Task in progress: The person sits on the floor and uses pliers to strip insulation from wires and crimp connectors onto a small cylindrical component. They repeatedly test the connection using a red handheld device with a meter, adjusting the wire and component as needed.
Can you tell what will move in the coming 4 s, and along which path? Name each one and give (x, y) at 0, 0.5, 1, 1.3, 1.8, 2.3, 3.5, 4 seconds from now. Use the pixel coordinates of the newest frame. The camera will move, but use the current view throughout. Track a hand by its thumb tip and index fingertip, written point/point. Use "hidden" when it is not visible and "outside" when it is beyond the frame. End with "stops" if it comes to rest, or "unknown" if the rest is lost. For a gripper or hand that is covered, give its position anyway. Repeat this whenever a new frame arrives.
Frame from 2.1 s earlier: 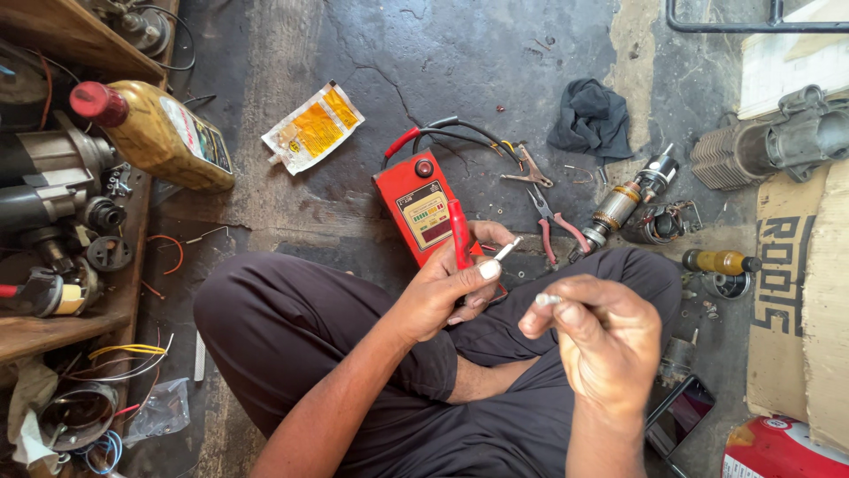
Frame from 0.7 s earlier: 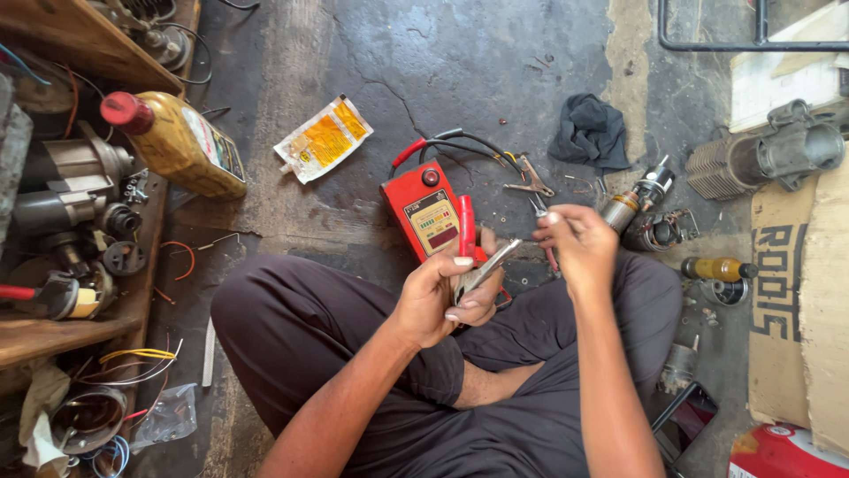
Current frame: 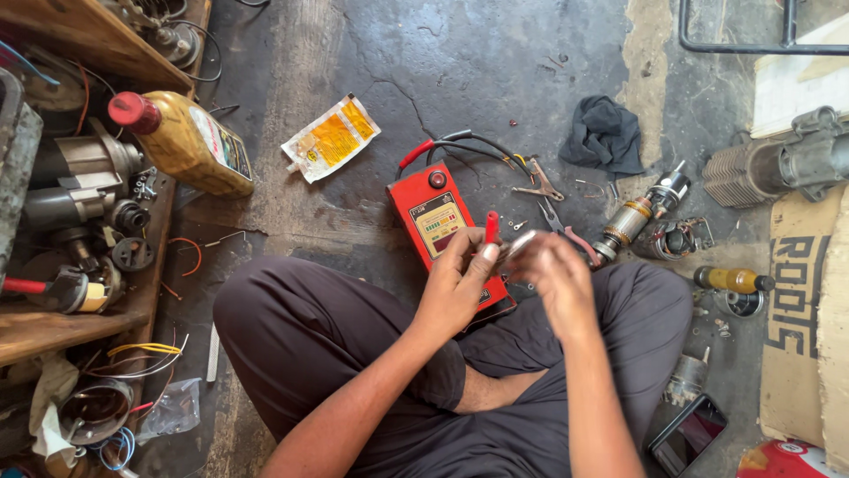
alligator clamp with red handle: (494, 248) (397, 209) (424, 227) (452, 229) (459, 221) (453, 237) stops
bare metal alligator clamp: (540, 183) (540, 183) (538, 183) (541, 188) (573, 217) (550, 261) (520, 256) (516, 263)
pink-handled pliers: (557, 227) (557, 227) (557, 227) (557, 227) (557, 227) (557, 227) (558, 242) (591, 251)
short yellow wire: (519, 159) (519, 159) (519, 159) (533, 157) (543, 201) (555, 233) (551, 249) (555, 241)
left hand: (492, 250)/(496, 247) (409, 205)/(402, 203) (434, 224)/(432, 217) (446, 239)/(441, 223) (453, 240)/(448, 220) (526, 272)/(539, 253) (508, 258)/(518, 254) (505, 260)/(516, 250)
right hand: (538, 259)/(527, 243) (558, 256)/(559, 247) (542, 197)/(555, 182) (538, 202)/(550, 186) (582, 234)/(575, 216) (563, 273)/(526, 260) (551, 257)/(571, 240) (590, 258)/(580, 252)

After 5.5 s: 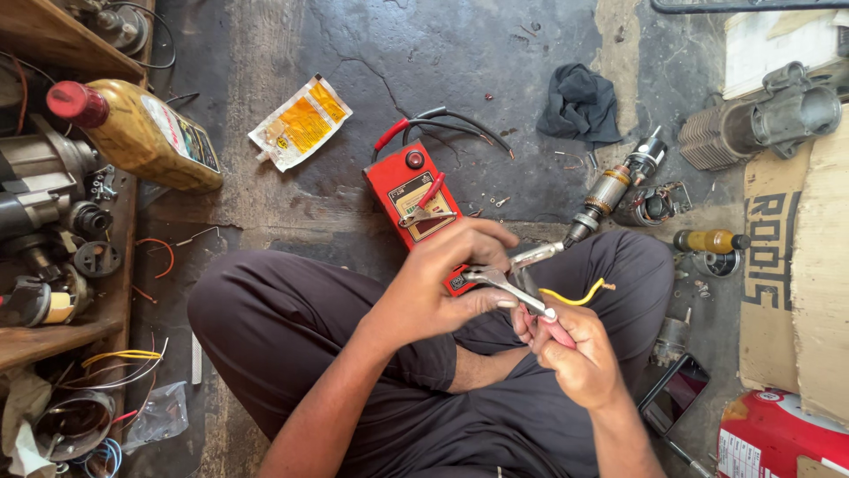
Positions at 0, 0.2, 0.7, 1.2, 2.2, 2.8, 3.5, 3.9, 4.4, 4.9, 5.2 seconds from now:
bare metal alligator clamp: (507, 272) (511, 273) (516, 291) (487, 245) (474, 232) (491, 255) (496, 261) (498, 264) (504, 273) (502, 265) (501, 258)
pink-handled pliers: (541, 309) (536, 306) (540, 293) (526, 265) (609, 238) (536, 314) (528, 310) (532, 312) (550, 311) (560, 306) (540, 312)
short yellow wire: (578, 297) (570, 293) (577, 297) (559, 265) (556, 192) stops
left hand: (507, 309)/(493, 271) (519, 308)/(502, 277) (520, 299)/(499, 287) (507, 265)/(485, 255) (461, 252)/(479, 205) (481, 245)/(495, 230) (486, 250)/(500, 241) (491, 254)/(505, 245) (497, 261)/(506, 251) (493, 251)/(508, 244) (492, 246)/(507, 237)
right hand: (541, 346)/(530, 337) (502, 331)/(506, 299) (508, 294)/(513, 290) (515, 282)/(500, 293) (605, 254)/(585, 249) (570, 381)/(524, 328) (566, 374)/(516, 330) (567, 377)/(552, 353) (569, 360)/(562, 344) (587, 367)/(551, 335) (576, 372)/(530, 333)

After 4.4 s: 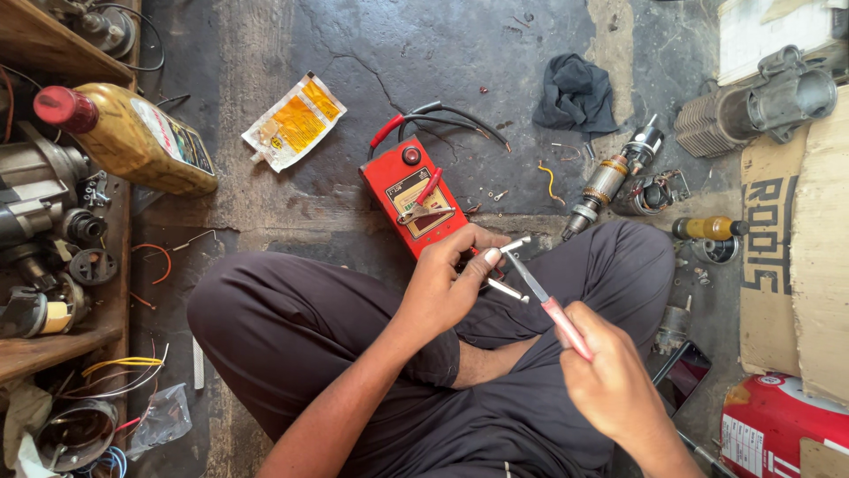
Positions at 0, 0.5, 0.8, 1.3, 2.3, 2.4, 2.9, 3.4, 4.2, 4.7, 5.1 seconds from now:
bare metal alligator clamp: (501, 267) (499, 259) (498, 252) (501, 253) (499, 253) (498, 252) (491, 250) stops
pink-handled pliers: (548, 303) (558, 298) (539, 304) (535, 298) (536, 294) (536, 293) (548, 280) (531, 290) (548, 281) stops
left hand: (494, 255)/(503, 245) (490, 245)/(504, 237) (488, 240)/(503, 231) (490, 243)/(502, 233) (488, 242)/(503, 233) (488, 242)/(502, 233) (481, 238)/(492, 228) (484, 239)/(498, 230) (476, 235)/(486, 227) stops
right hand: (569, 351)/(562, 336) (587, 357)/(550, 327) (576, 363)/(529, 325) (569, 351)/(528, 321) (572, 345)/(537, 323) (574, 342)/(531, 312) (573, 331)/(554, 293) (561, 333)/(536, 319) (569, 330)/(556, 286) (560, 317)/(550, 281) (561, 318)/(551, 282)

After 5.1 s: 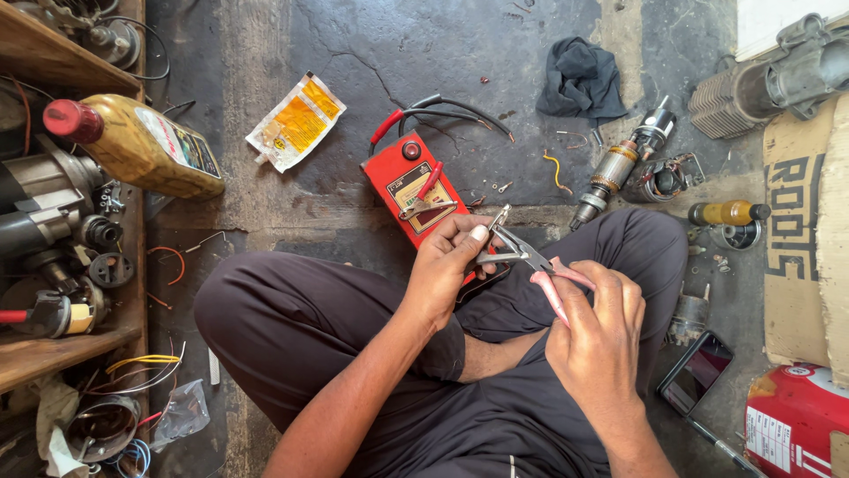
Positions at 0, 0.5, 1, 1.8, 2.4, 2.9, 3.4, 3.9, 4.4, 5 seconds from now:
bare metal alligator clamp: (491, 239) (494, 243) (497, 246) (496, 248) (492, 234) (496, 237) (501, 244) (512, 257) stops
pink-handled pliers: (544, 270) (559, 272) (551, 271) (553, 271) (532, 174) (516, 165) stops
left hand: (481, 230)/(491, 223) (480, 230)/(495, 226) (487, 232)/(498, 225) (487, 232)/(498, 230) (477, 222)/(488, 225) (484, 224)/(494, 225) (488, 227)/(499, 230) (502, 242)/(510, 240) stops
right hand: (564, 311)/(553, 274) (580, 312)/(562, 271) (570, 324)/(555, 281) (570, 303)/(559, 273) (529, 197)/(541, 171) (495, 229)/(507, 216) (496, 244)/(508, 219) (511, 248)/(521, 227) (515, 250)/(526, 221) (519, 250)/(517, 229)

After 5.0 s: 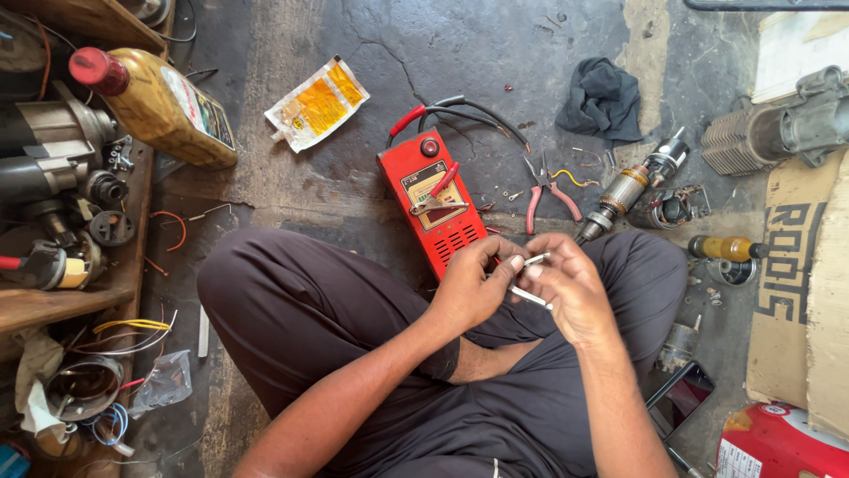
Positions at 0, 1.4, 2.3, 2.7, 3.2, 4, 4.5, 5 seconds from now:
bare metal alligator clamp: (525, 278) (535, 255) (510, 243) (514, 247) (516, 254) (527, 275) (525, 289) (516, 283)
left hand: (520, 260)/(523, 260) (522, 283)/(533, 260) (500, 228)/(516, 229) (505, 230)/(526, 228) (506, 235)/(524, 230) (517, 250)/(529, 251) (516, 256)/(525, 270) (517, 252)/(520, 268)
right hand: (532, 268)/(532, 246) (542, 249)/(522, 245) (528, 178)/(520, 174) (513, 180)/(504, 173) (514, 181)/(512, 168) (547, 240)/(538, 231) (545, 264)/(537, 257) (537, 268)/(532, 254)

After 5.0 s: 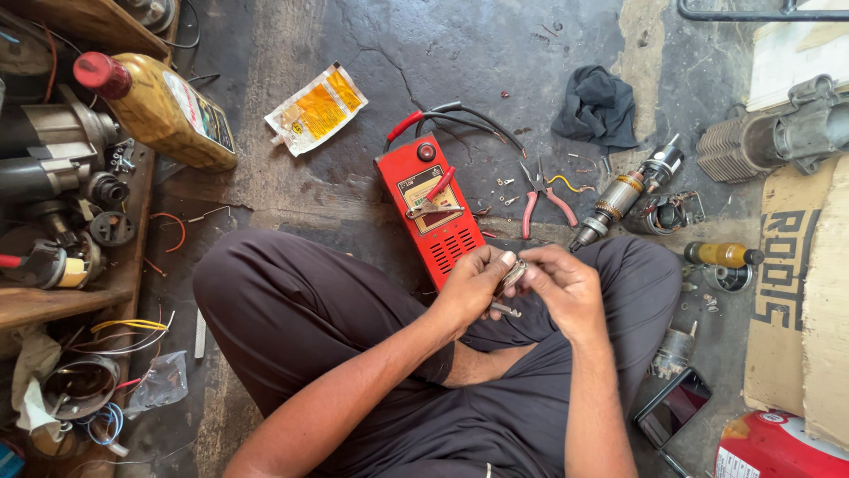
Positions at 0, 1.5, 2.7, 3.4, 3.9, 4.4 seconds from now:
bare metal alligator clamp: (507, 285) (488, 250) (501, 254) (498, 251) (482, 221) (487, 223)
left hand: (508, 255)/(511, 270) (479, 219)/(486, 222) (487, 227)/(497, 225) (487, 243)/(494, 234) (469, 219)/(478, 211) (477, 222)/(487, 214)
right hand: (528, 271)/(523, 256) (485, 270)/(498, 254) (494, 271)/(507, 260) (502, 278)/(506, 254) (505, 185)/(505, 178) (503, 177)/(507, 176)

